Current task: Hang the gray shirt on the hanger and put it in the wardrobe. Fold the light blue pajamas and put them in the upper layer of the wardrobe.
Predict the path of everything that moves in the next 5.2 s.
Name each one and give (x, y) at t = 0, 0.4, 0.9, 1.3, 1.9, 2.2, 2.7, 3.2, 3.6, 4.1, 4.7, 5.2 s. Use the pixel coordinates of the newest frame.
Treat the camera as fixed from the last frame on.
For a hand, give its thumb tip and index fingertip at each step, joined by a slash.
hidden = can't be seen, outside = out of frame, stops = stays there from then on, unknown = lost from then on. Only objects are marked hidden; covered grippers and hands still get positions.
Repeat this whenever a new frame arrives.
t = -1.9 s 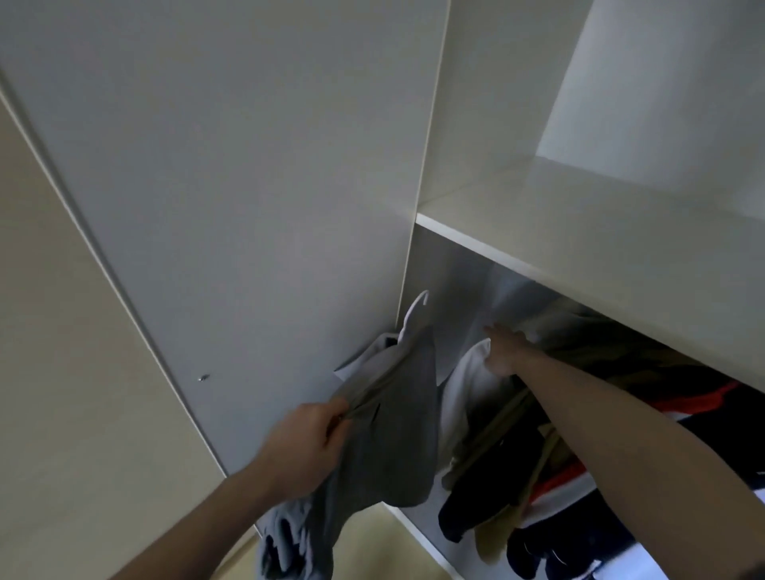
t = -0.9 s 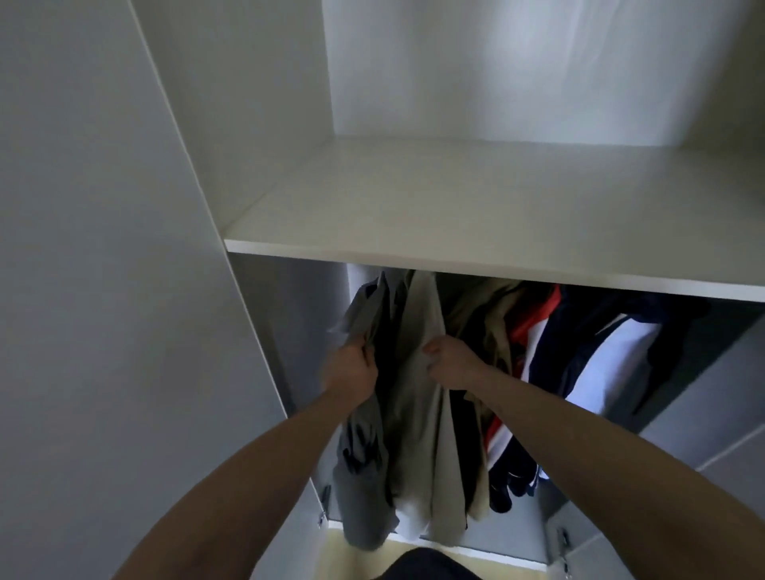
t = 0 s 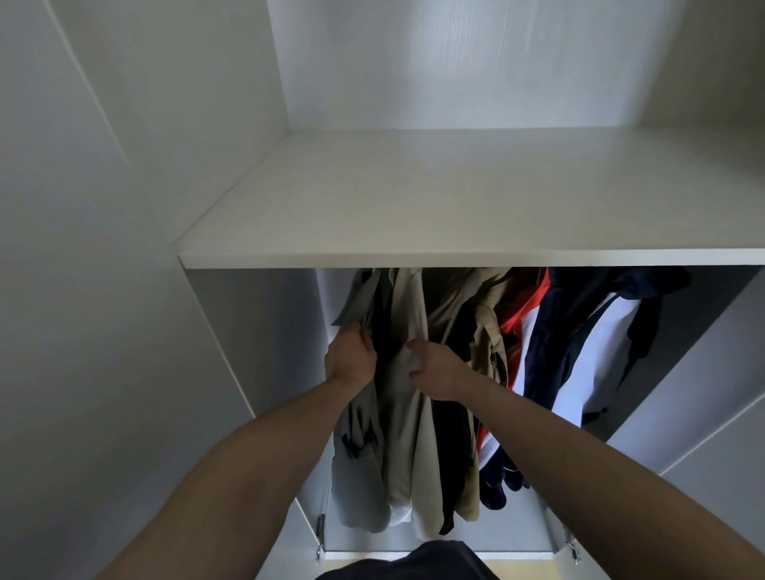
gray shirt on a white hanger: (361, 419) (364, 417) (367, 427) (364, 419) (415, 363) (415, 363) hidden hidden hidden hidden hidden hidden
light beige hanging garment: (409, 413) (412, 410) (415, 415) (422, 415) (498, 350) (498, 350) (498, 350) hidden hidden hidden hidden hidden
left hand: (360, 330)/(362, 342) (360, 328)/(360, 340) (364, 333)/(366, 347) (362, 315)/(359, 321) (410, 372)/(413, 358) (497, 421)/(506, 412) outside unknown
right hand: (413, 373)/(417, 340) (418, 373)/(418, 344) (420, 373)/(418, 343) (418, 374)/(416, 346) (493, 403)/(477, 375) (581, 449)/(573, 414) outside unknown

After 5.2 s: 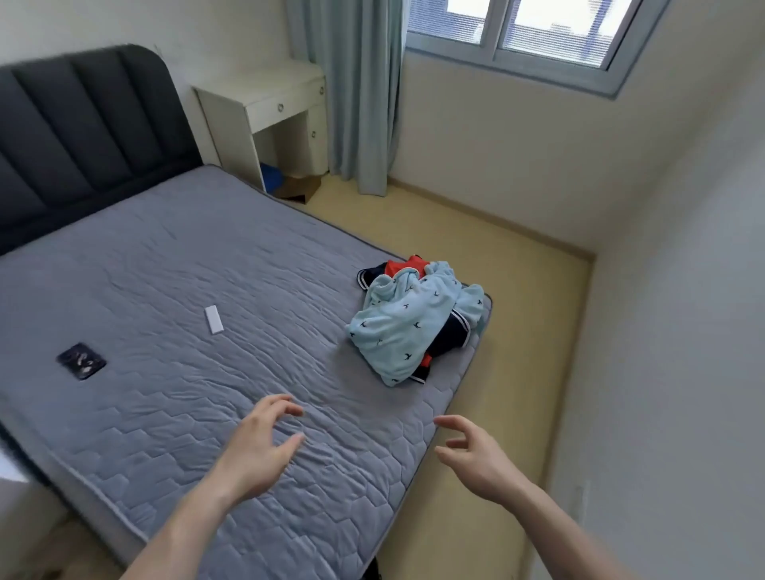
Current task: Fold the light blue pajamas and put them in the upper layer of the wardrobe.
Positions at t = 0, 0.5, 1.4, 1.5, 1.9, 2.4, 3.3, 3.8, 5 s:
light blue patterned pajama top: (402, 323) (402, 323) (399, 306) (396, 295) (371, 261) (342, 399) (245, 422) (261, 379) (282, 456)
left hand: (301, 437)/(304, 418) (336, 353)/(334, 339) (359, 351)/(357, 341) (359, 343)/(357, 333) (338, 292)/(309, 284) (308, 354)/(308, 368) (172, 353)/(179, 350) (195, 422)/(196, 429) (151, 500)/(128, 498)
right hand: (436, 444)/(433, 417) (427, 353)/(433, 344) (406, 303)/(406, 307) (402, 281)/(405, 284) (402, 183)/(399, 181) (353, 272)/(342, 286) (254, 334)/(244, 344) (246, 304)/(248, 316) (267, 372)/(266, 354)

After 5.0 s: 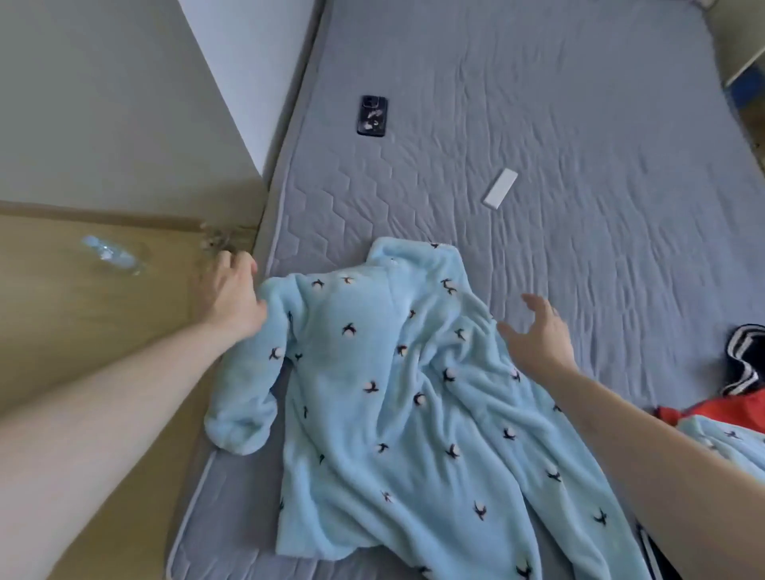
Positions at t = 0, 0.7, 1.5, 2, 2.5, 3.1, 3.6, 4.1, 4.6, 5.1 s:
light blue patterned pajama top: (400, 407) (398, 412) (389, 422) (398, 421) (431, 431) (390, 434) (383, 430) (382, 418) (377, 435) (405, 436)
left hand: (263, 301)/(251, 276) (325, 527)/(312, 528) outside/(383, 577) (492, 567)/(496, 536) (454, 518)/(467, 520) (422, 479)/(414, 483) (265, 434)/(261, 424) (245, 420)/(243, 427) (407, 530)/(406, 524) (285, 533)/(250, 510)
right hand: (500, 321)/(524, 297) (594, 481)/(598, 469) outside (597, 468)/(636, 455) (561, 565)/(540, 530) outside/(407, 549) (297, 563)/(299, 519) (369, 501)/(367, 479) (393, 483)/(385, 452) (473, 552)/(476, 536)

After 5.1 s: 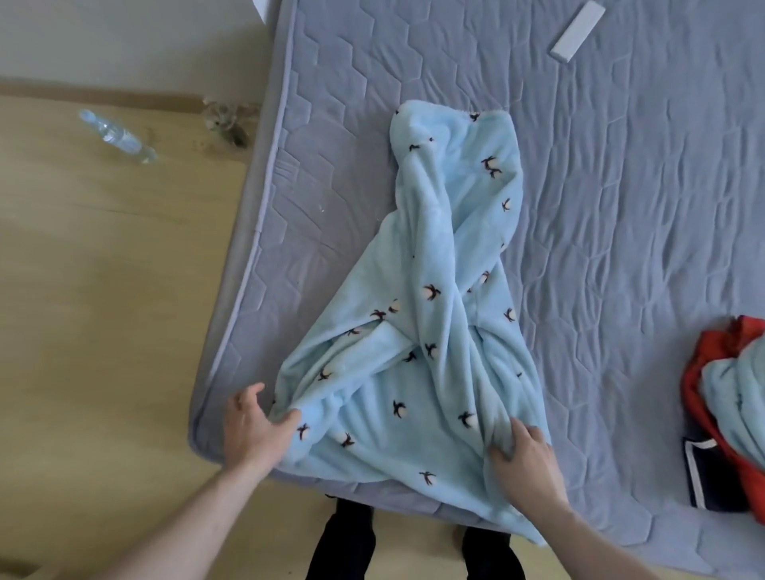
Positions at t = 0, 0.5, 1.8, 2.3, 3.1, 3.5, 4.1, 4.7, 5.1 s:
light blue patterned pajama top: (428, 329) (427, 326) (497, 322) (485, 300) (495, 295) (477, 296) (490, 318) (487, 341) (476, 354)
left hand: (296, 411)/(262, 388) (320, 433)/(311, 419) (569, 511)/(595, 469) (451, 165)/(420, 196) (521, 176)/(498, 142) (510, 252)/(513, 218) (496, 414)/(465, 388) (469, 467)/(462, 446) (454, 471)/(422, 427)
right hand: (494, 446)/(499, 431) (500, 432)/(541, 417) (555, 336)/(564, 323) (518, 323)/(523, 312) (519, 264)/(538, 255) (490, 298)/(509, 285) (526, 415)/(534, 389) (514, 485)/(512, 462) (498, 496)/(503, 459)

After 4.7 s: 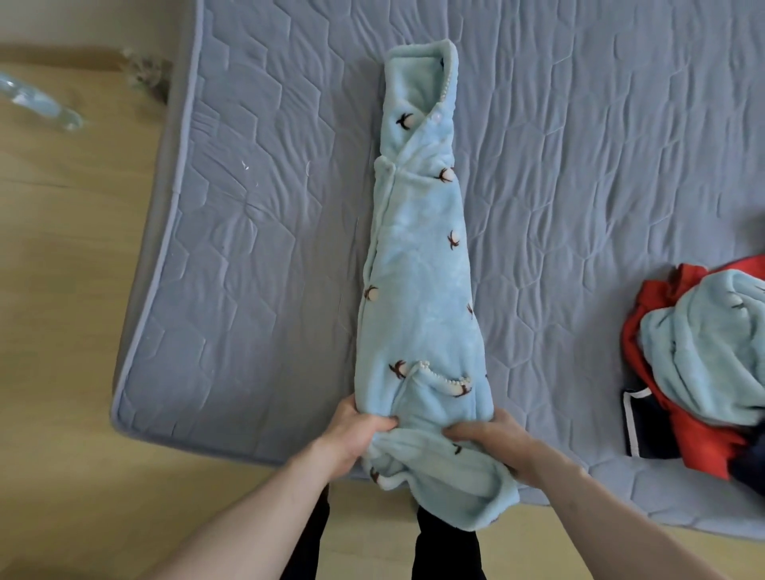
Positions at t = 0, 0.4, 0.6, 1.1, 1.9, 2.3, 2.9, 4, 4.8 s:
light blue patterned pajama top: (421, 299) (408, 313) (408, 310) (404, 314) (384, 223) (414, 262) (403, 293) (388, 280) (386, 319)
left hand: (400, 428)/(396, 408) (379, 433)/(356, 391) (368, 409)/(352, 363) (365, 454)/(392, 369) (365, 190)/(370, 196) (401, 315)/(422, 287) (394, 170)/(370, 157) (340, 210)/(336, 207) (389, 245)/(386, 251)
right hand: (442, 443)/(447, 421) (425, 455)/(436, 419) (434, 472)/(433, 431) (439, 418)/(423, 428) (428, 294)/(439, 219) (478, 355)/(459, 347) (429, 169)/(473, 180) (411, 254)/(407, 221) (402, 330)/(435, 290)

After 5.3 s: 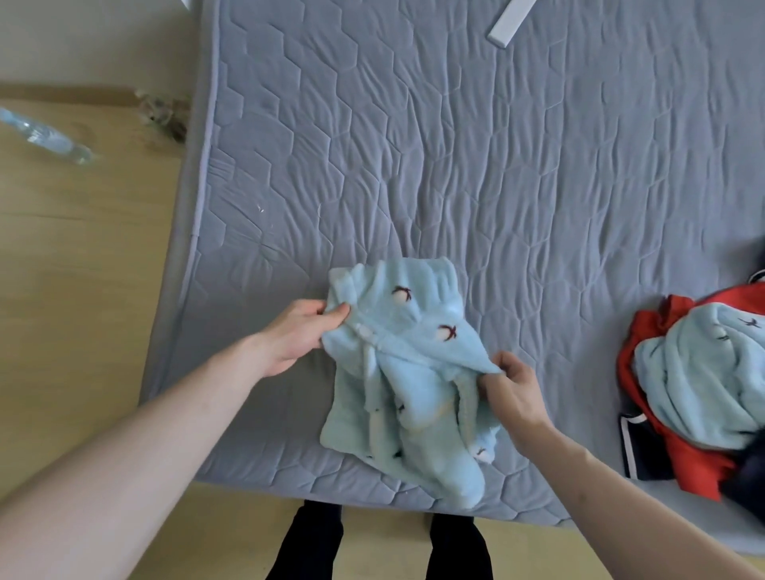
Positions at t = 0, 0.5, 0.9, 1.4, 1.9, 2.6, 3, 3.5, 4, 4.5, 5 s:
light blue patterned pajama top: (409, 371) (408, 361) (399, 373) (402, 364) (399, 364) (402, 356) (403, 365) (396, 365) (404, 368) (406, 367) (402, 381)
left hand: (349, 308)/(356, 318) (377, 348)/(376, 334) (337, 370)/(333, 367) (407, 297)/(381, 250) (382, 322)/(350, 272) (376, 281)/(366, 299) (362, 284)/(361, 300) (377, 410)/(364, 402) (365, 427)/(357, 408) (421, 277)/(392, 234) (333, 351)/(328, 338)
right hand: (488, 387)/(491, 383) (468, 385)/(474, 382) (457, 390)/(459, 375) (415, 297)/(437, 259) (424, 329)/(439, 299) (420, 276)/(424, 294) (435, 299)/(438, 308) (427, 388)/(444, 380) (461, 389)/(462, 393) (433, 414)/(440, 439) (486, 380)/(500, 375)

